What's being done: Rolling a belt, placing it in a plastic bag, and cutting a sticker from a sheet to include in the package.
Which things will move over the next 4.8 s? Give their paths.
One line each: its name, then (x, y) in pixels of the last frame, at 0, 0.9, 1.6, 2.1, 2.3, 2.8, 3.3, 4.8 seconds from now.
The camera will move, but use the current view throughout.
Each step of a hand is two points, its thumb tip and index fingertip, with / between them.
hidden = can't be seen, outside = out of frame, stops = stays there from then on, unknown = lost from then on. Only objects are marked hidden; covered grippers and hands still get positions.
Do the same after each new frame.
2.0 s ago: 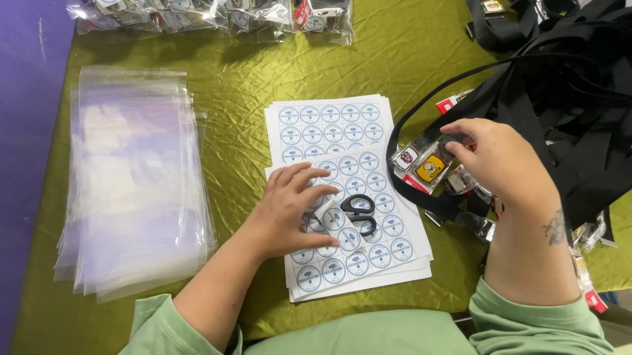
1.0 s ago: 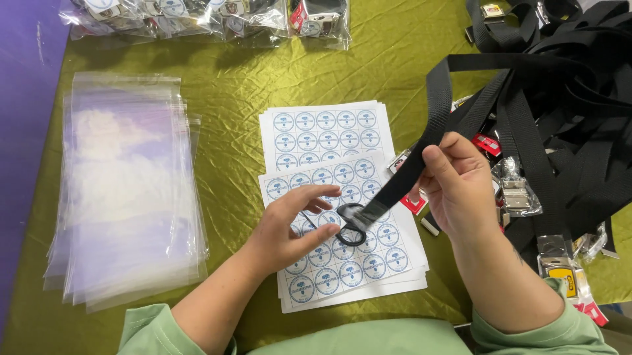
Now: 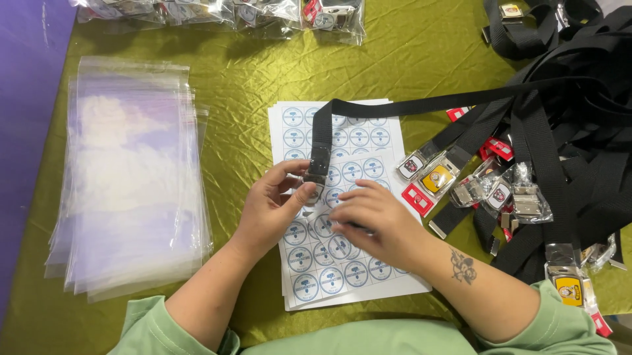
black belt with metal buckle: (365, 109) (397, 116) (394, 122) (381, 137) (371, 140) (374, 163) (375, 179) (363, 149)
left hand: (314, 187)/(313, 165) (315, 187)/(310, 164) (303, 169)/(297, 155) (325, 194)/(324, 173) (338, 213)/(343, 190) (342, 208)/(345, 199) (323, 195)/(325, 190) (305, 180)/(310, 161)
right hand: (333, 229)/(330, 222) (394, 167)/(389, 167) (381, 178)/(378, 173) (357, 184)/(349, 187) (340, 206)/(338, 200) (318, 215)/(325, 204) (389, 171)/(377, 163) (451, 132)/(446, 118)

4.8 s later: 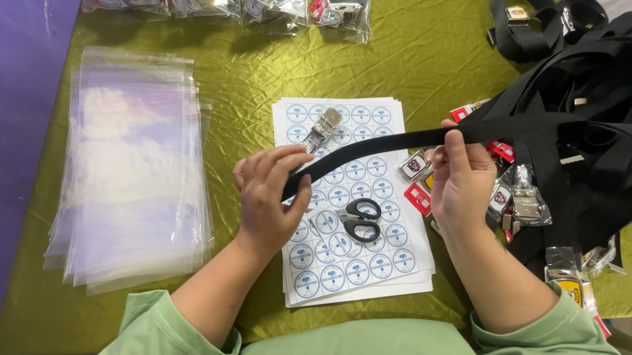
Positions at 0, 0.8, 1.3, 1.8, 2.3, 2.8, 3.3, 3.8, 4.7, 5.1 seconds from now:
black belt with metal buckle: (365, 148) (356, 195) (346, 174) (342, 149) (327, 193) (281, 177) (281, 182) (291, 179) (293, 175) (302, 173)
left hand: (307, 177)/(312, 158) (337, 204)/(338, 202) (319, 178)/(316, 178) (274, 148)/(280, 162) (297, 172)/(307, 157) (341, 218)/(336, 204) (325, 202)/(337, 187) (336, 208)/(341, 201) (343, 216)/(347, 206) (347, 221)/(352, 201)
right hand: (454, 133)/(449, 119) (351, 207)/(347, 196) (401, 169)/(391, 159) (441, 138)/(429, 156) (401, 174)/(397, 183) (323, 250)/(324, 252) (338, 230)/(332, 208) (362, 198)/(367, 178) (371, 177)/(379, 168) (355, 194)/(359, 185)

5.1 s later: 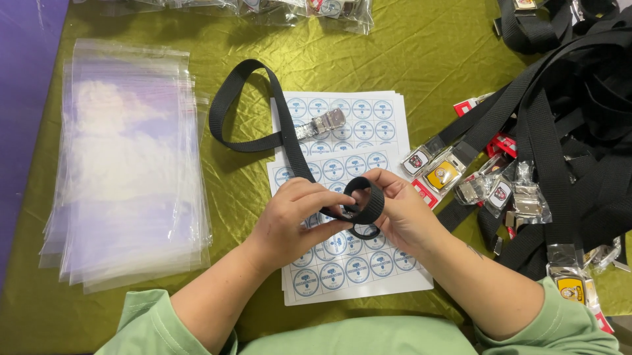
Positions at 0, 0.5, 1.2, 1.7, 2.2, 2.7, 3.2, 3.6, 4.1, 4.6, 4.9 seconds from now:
black belt with metal buckle: (301, 171) (298, 165) (301, 167) (294, 163) (301, 159) (306, 158) (295, 158) (301, 147) (303, 148) (305, 148) (306, 153)
left hand: (348, 220)/(352, 199) (346, 220)/(341, 211) (341, 213)/(336, 207) (345, 214)/(341, 200) (339, 204)/(344, 184) (338, 209)/(343, 201) (335, 198)/(334, 196) (323, 182)/(335, 172) (316, 179)/(324, 174) (316, 182)/(325, 175) (304, 177)/(318, 164)
right hand: (356, 192)/(360, 182) (345, 212)/(345, 202) (363, 202)/(353, 166) (361, 193)/(359, 162) (383, 170)/(359, 169) (373, 177)/(341, 178) (365, 182)/(356, 166) (376, 163)/(365, 151) (373, 159)/(364, 148) (352, 185)/(346, 173) (364, 185)/(353, 184)

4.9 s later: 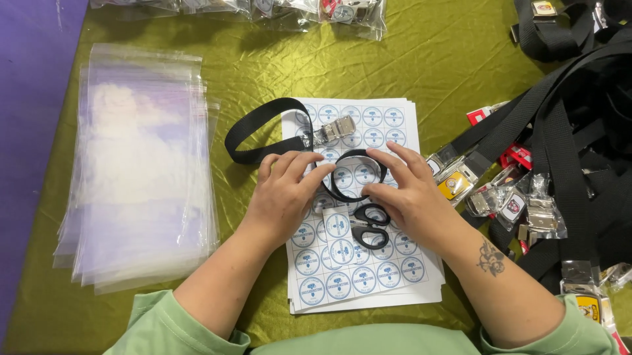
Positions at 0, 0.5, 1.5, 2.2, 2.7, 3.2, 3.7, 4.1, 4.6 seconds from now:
black belt with metal buckle: (316, 160) (321, 169) (335, 185) (331, 178) (335, 176) (346, 165) (342, 166) (349, 158) (349, 156)
left hand: (313, 184)/(328, 171) (320, 188)/(331, 184) (297, 167)/(302, 150) (284, 165)/(285, 157) (261, 169)/(287, 148) (304, 179)/(307, 152) (303, 174)/(294, 142) (306, 182)/(300, 144) (310, 180)/(312, 150)
right hand: (374, 193)/(363, 193) (385, 185)/(373, 185) (394, 188)/(386, 190) (396, 181)/(383, 181) (373, 191)/(362, 186) (385, 176)/(375, 163) (389, 181)/(375, 184) (366, 197)/(356, 181) (391, 172)/(376, 165)

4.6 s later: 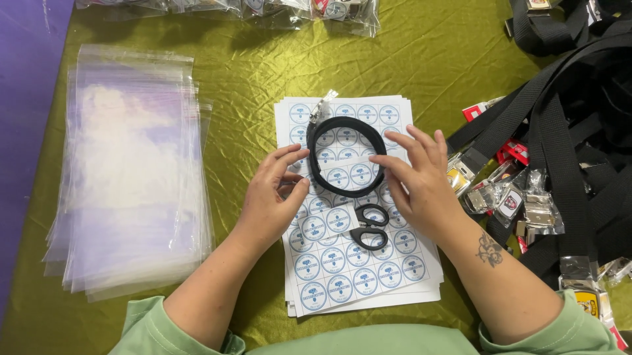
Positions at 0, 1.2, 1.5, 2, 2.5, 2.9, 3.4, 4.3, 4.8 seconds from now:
black belt with metal buckle: (345, 156) (346, 156) (346, 157) (359, 151) (349, 156) (354, 159) (339, 165) (344, 165) (349, 162)
left hand: (306, 182)/(308, 151) (308, 179)/(315, 175) (294, 174)/(303, 172) (308, 182)/(314, 179) (284, 168)/(289, 166) (269, 167)/(276, 162) (305, 175)/(315, 161) (290, 172)/(305, 155) (325, 188)/(333, 171)
right hand: (388, 171)/(372, 164) (358, 196)/(337, 185) (384, 187)/(370, 184) (354, 192)/(342, 172) (370, 190)/(363, 186) (388, 182)/(378, 181) (387, 177)/(370, 173) (390, 183)/(372, 184) (341, 208)/(336, 184)

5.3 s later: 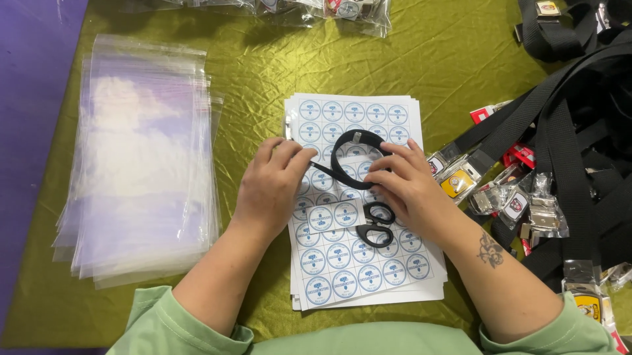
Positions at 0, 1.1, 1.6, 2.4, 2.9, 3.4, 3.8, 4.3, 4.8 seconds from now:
black belt with metal buckle: (354, 160) (353, 161) (357, 155) (363, 157) stops
clear plastic bag: (150, 161) (150, 161) (150, 161) (150, 161) (172, 135) (208, 119) (276, 125) stops
left hand: (302, 163)/(310, 154) (321, 175)/(323, 142) (320, 179)/(325, 148) (286, 151)/(282, 131) (216, 154)/(199, 145) (204, 133)/(211, 122) (253, 149)/(260, 146) (312, 173)/(318, 162) (291, 162)/(310, 135)
right hand: (374, 188)/(365, 181) (372, 190)/(364, 166) (373, 191)/(363, 179) (374, 175)/(380, 143) (376, 174)/(380, 144) stops

